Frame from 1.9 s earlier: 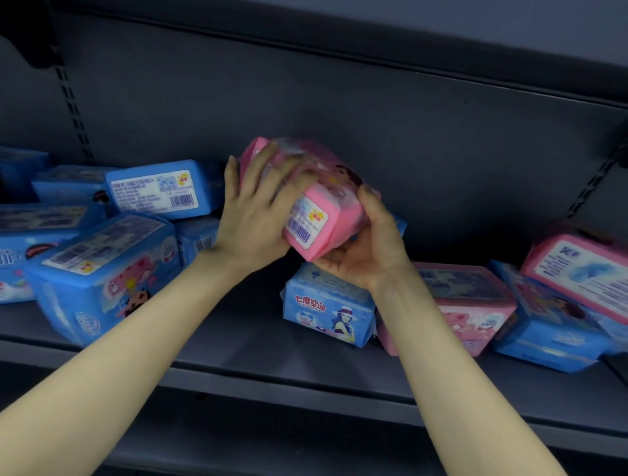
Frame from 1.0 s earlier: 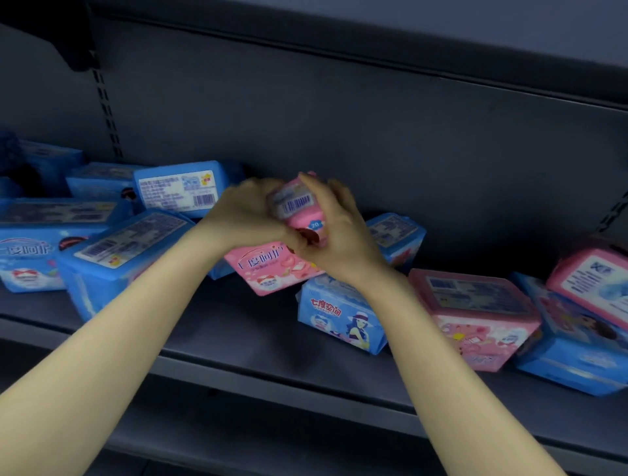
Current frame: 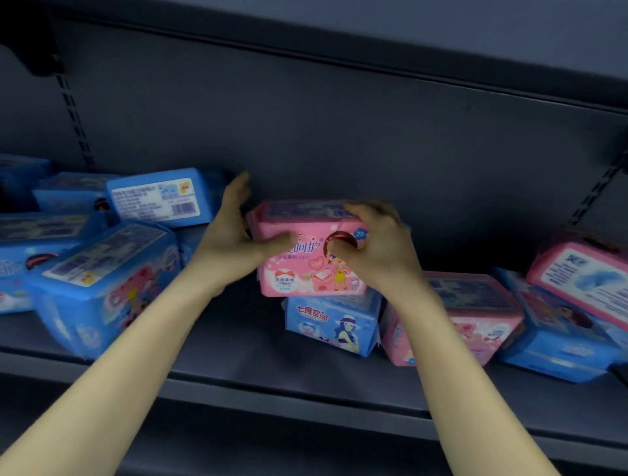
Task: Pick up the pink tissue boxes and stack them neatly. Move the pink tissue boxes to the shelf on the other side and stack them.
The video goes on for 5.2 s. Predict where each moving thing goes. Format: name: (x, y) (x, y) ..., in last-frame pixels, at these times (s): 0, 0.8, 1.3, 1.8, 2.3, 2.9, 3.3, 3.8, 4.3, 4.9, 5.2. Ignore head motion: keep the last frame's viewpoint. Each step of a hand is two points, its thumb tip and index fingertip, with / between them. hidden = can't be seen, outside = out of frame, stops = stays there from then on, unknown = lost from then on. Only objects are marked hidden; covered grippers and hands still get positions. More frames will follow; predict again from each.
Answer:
pink tissue pack with cartoon girl: (312, 248) (311, 248) (308, 249) (303, 246) (184, 263) outside hidden hidden hidden hidden hidden
left hand: (293, 237)/(253, 171) (291, 251)/(273, 211) (287, 258)/(269, 223) (288, 271)/(265, 222) (163, 303)/(137, 222) outside unknown
right hand: (331, 237)/(342, 198) (330, 235)/(342, 201) (326, 232)/(324, 201) (325, 238)/(315, 196) (219, 256)/(206, 200) outside unknown

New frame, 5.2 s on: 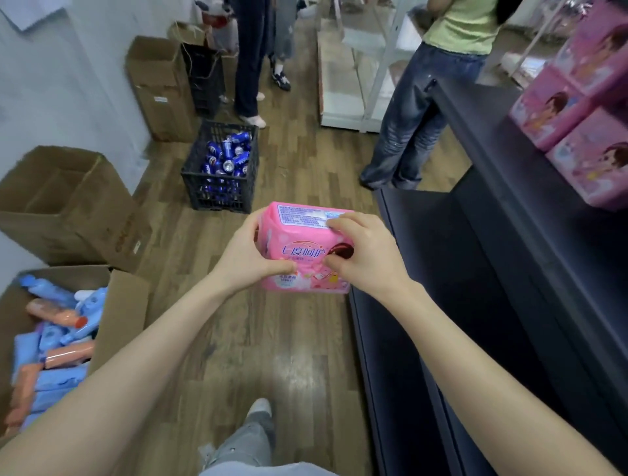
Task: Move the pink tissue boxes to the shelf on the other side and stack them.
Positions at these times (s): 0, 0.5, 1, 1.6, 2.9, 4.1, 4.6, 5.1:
pink tissue pack with cartoon girl: (308, 248) (362, 190) (479, 130) (617, 114) outside outside outside outside
left hand: (296, 272)/(280, 212) (347, 204)/(348, 158) (465, 128)/(476, 91) (594, 108)/(608, 79) outside outside outside outside
right hand: (329, 260)/(330, 225) (376, 199)/(386, 171) (494, 142)/(517, 113) outside outside outside outside outside

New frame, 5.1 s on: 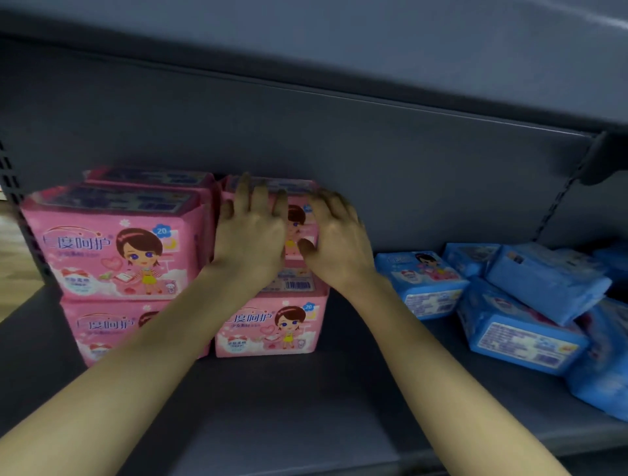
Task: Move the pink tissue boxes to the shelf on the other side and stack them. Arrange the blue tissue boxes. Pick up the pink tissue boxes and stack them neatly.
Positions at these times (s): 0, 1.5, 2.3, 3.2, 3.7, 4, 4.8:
left hand: (277, 235)/(278, 180) outside outside outside outside outside outside
right hand: (302, 240)/(307, 189) outside outside outside outside outside outside

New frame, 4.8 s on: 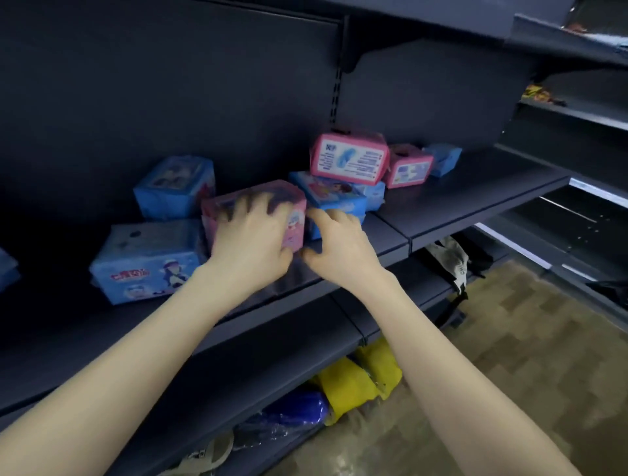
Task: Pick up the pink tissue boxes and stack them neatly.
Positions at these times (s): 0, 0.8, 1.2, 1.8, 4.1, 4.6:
pink tissue pack with cartoon girl: (257, 216) (256, 230) (275, 208) (306, 184) (279, 219) (278, 225)
left hand: (288, 242)/(287, 196) (255, 242)/(235, 186) (295, 220)/(272, 136) (315, 194)/(238, 120) (238, 237)/(279, 247) (271, 246)/(225, 212)
right hand: (302, 247)/(308, 209) (269, 232)/(244, 189) (294, 229)/(259, 151) (312, 201)/(318, 153) (333, 227)/(300, 184) (311, 220)/(301, 197)

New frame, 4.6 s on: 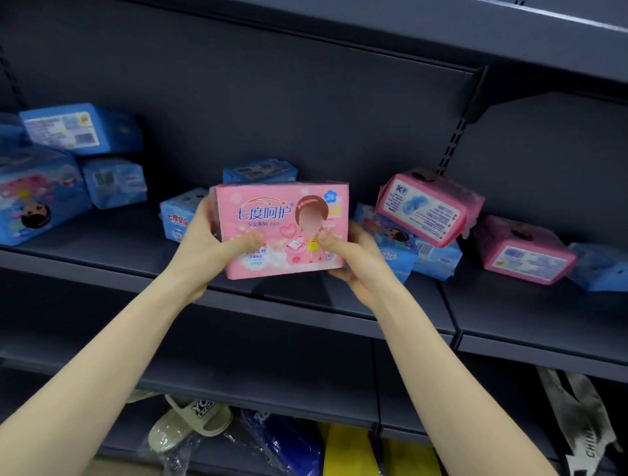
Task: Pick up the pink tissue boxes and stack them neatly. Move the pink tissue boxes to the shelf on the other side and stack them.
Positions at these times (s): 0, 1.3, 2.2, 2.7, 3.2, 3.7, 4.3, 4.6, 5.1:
pink tissue pack with cartoon girl: (283, 230) (54, 257) outside outside outside outside outside outside outside
left hand: (261, 242)/(239, 197) (19, 282)/outside outside outside outside outside outside outside outside
right hand: (311, 238)/(321, 215) (71, 261)/(72, 204) outside outside outside outside outside outside outside

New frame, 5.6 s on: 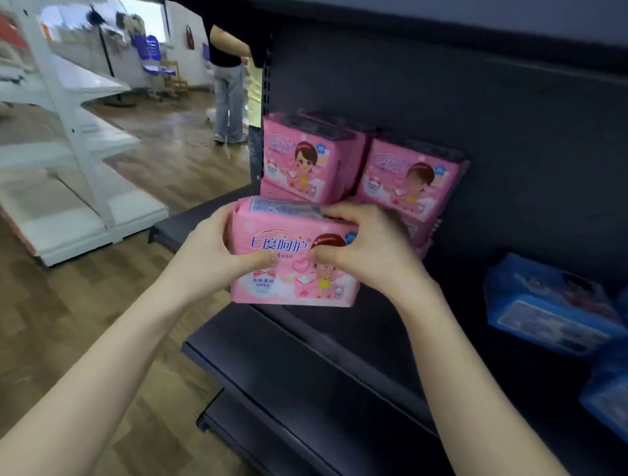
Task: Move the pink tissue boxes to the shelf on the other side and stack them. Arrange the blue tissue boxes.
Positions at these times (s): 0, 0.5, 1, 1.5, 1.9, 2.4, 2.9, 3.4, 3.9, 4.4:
pink tissue pack with cartoon girl: (295, 252) (342, 219) (385, 183) (384, 190) (385, 189) (384, 188) (376, 185) hidden hidden hidden
left hand: (277, 262)/(267, 209) (324, 221)/(328, 165) (371, 186)/(368, 134) (367, 183)/(373, 130) (354, 206)/(374, 156) (351, 201)/(371, 159) (440, 312)/(478, 264) outside unknown
right hand: (308, 253)/(312, 207) (360, 224)/(378, 184) (401, 198)/(426, 163) (402, 191)/(422, 170) (402, 207)/(423, 168) (402, 202)/(423, 161) (486, 303)/(535, 270) outside unknown

